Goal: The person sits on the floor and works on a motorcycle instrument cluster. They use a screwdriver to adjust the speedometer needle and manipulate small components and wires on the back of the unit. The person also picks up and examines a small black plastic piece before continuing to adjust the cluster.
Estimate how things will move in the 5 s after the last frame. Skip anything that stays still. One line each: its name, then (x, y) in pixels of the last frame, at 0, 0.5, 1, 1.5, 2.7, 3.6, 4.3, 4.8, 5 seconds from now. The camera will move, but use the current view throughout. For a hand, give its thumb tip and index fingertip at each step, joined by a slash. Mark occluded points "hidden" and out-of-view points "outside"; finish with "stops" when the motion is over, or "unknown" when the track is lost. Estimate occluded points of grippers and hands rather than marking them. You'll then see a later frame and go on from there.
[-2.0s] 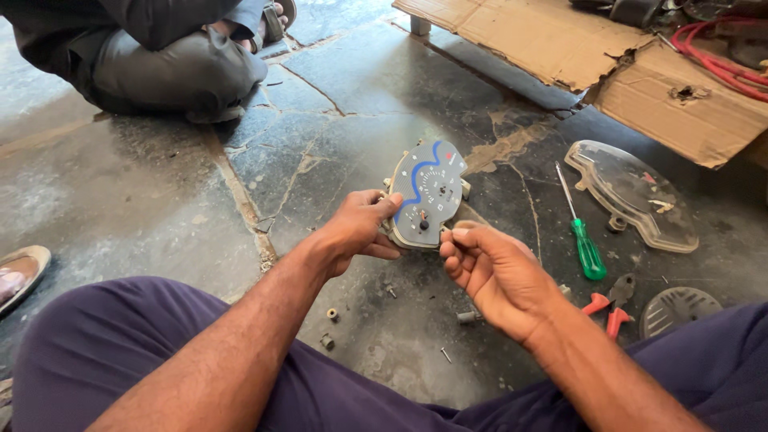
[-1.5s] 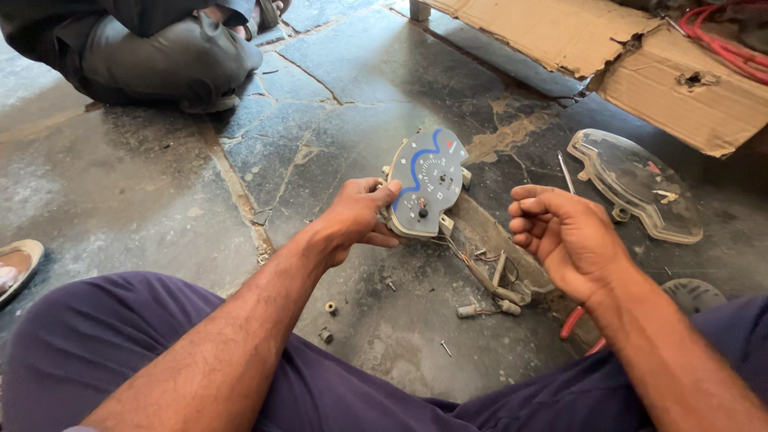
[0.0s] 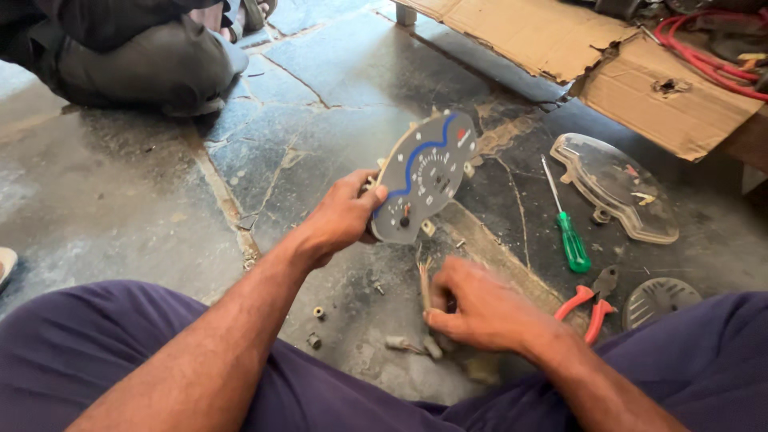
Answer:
grey instrument cluster with blue stripe and attached wires: (424, 175) (423, 190) stops
tiny black piece: hidden hidden hidden hidden (486, 135) (508, 110) (507, 108) (489, 117) hidden
left hand: (386, 188)/(388, 178) (386, 198)/(390, 190) (389, 202)/(389, 196) (393, 199)/(398, 200) (399, 208)/(398, 198) (400, 209)/(400, 202) (399, 210)/(399, 201) (401, 212)/(402, 204) (403, 212)/(404, 206)
right hand: (432, 315)/(448, 304) (521, 228)/(518, 216) (512, 233)/(513, 227) (496, 204)/(491, 195) (500, 143)/(473, 105) (527, 117)/(505, 97) (533, 117)/(517, 97) (514, 128)/(493, 121) (454, 184)/(450, 173)

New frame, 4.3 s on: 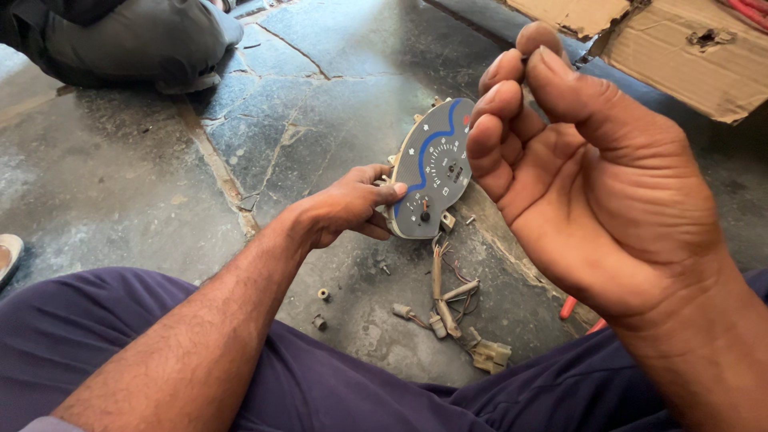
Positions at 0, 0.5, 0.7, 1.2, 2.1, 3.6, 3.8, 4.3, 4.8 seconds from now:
tiny black piece: (526, 59) (503, 72) hidden hidden hidden hidden hidden hidden hidden
left hand: (403, 185)/(404, 176) (406, 187)/(407, 179) (408, 188)/(409, 181) (413, 190)/(411, 186) (416, 192)/(416, 188) stops
right hand: (557, 69)/(538, 44) (533, 84)/(508, 77) (462, 154)/(457, 142) (436, 214)/(437, 204) (436, 221)/(435, 211) stops

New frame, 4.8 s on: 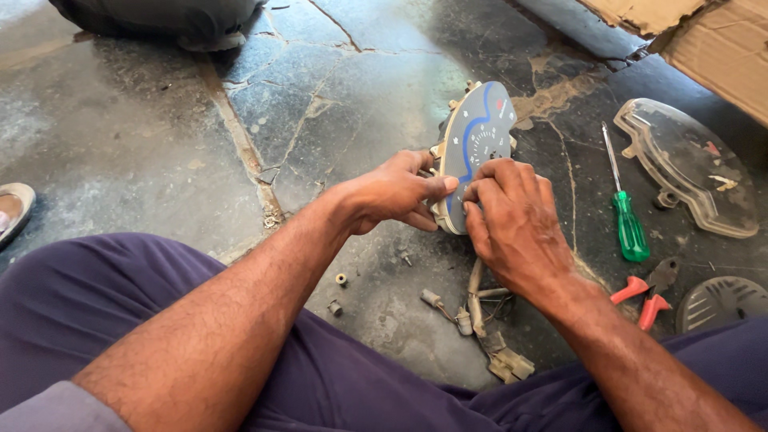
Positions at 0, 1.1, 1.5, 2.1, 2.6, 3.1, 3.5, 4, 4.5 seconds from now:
left hand: (455, 181)/(450, 176) (456, 180)/(449, 176) (454, 180)/(453, 175) (455, 183)/(447, 174) (445, 201)/(453, 180) stops

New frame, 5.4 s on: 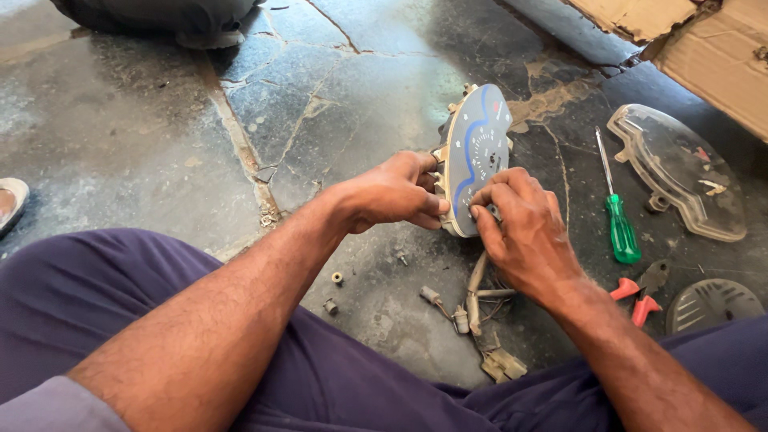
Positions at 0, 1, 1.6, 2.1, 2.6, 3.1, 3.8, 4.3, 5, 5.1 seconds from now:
grey instrument cluster with blue stripe and attached wires: (478, 156) (478, 157) (476, 151) (484, 138) (480, 140) stops
left hand: (448, 205)/(459, 179) (451, 208)/(460, 189) (442, 201)/(438, 160) (440, 185)/(439, 141) (437, 187)/(445, 142) (438, 182)/(445, 142) (436, 180)/(446, 162) (438, 179)/(446, 171) (437, 187)/(451, 168) (437, 190)/(451, 168)
right hand: (477, 214)/(479, 205) (477, 216)/(480, 205) (473, 209)/(474, 200) (472, 205)/(475, 196) stops

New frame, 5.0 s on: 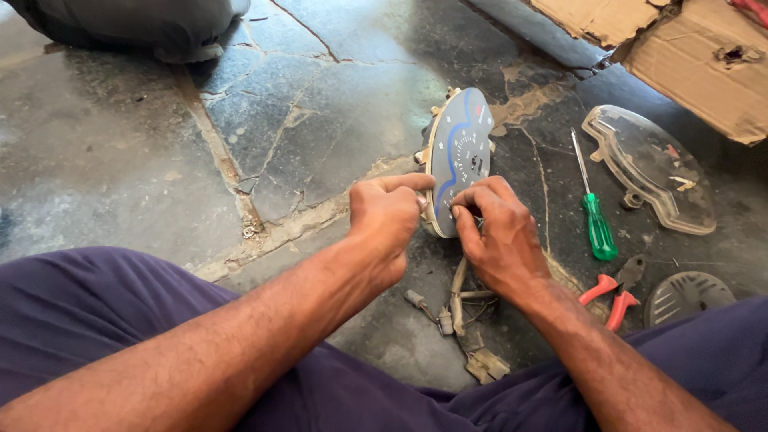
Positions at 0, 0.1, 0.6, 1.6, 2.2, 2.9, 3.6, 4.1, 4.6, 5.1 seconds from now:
grey instrument cluster with blue stripe and attached wires: (460, 157) (461, 157) (460, 158) (469, 162) (446, 162) (392, 142) (411, 153) stops
left hand: (421, 200)/(434, 179) (422, 202)/(435, 180) (419, 203)/(436, 181) (417, 182)/(399, 159) (401, 163)/(404, 166) (337, 131)/(347, 141) (299, 105)/(311, 110) (118, 38)/(144, 41) (217, 221)/(205, 221) (242, 235)/(224, 240)
right hand: (459, 210)/(459, 203) (458, 210)/(459, 203) (455, 213)/(458, 203) outside/(709, 148) (555, 215)/(558, 214) (544, 217)/(553, 215) (729, 161)/(721, 166) (708, 197)/(693, 181) (657, 176)/(611, 172) (696, 138)/(602, 156)

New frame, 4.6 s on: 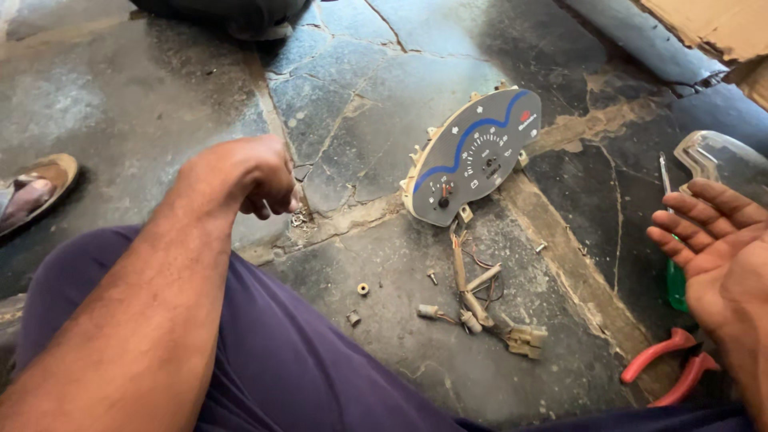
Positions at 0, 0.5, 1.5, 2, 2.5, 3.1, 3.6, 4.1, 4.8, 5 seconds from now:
green-handled screwdriver: (673, 246) (673, 246) (673, 246) (673, 246) (673, 246) (673, 246) (673, 246) (673, 246) (696, 218) (651, 271)
left hand: (282, 198)/(271, 196) (300, 213)/(284, 217) (393, 332)/(373, 316) (352, 325)/(351, 321) (352, 378)/(356, 366) (409, 421)/(373, 375) (438, 197)/(411, 159) (431, 169)/(404, 163) (432, 163)/(438, 184) (428, 157)/(438, 175)
right hand: (752, 201)/(695, 192) outside/(687, 173) (532, 350)/(532, 349) (524, 377)/(540, 373) (501, 424)/(542, 424) (528, 405)/(542, 392) (436, 393)/(427, 328) (543, 292)/(550, 258) (695, 230)/(682, 237) (616, 290)/(680, 259)

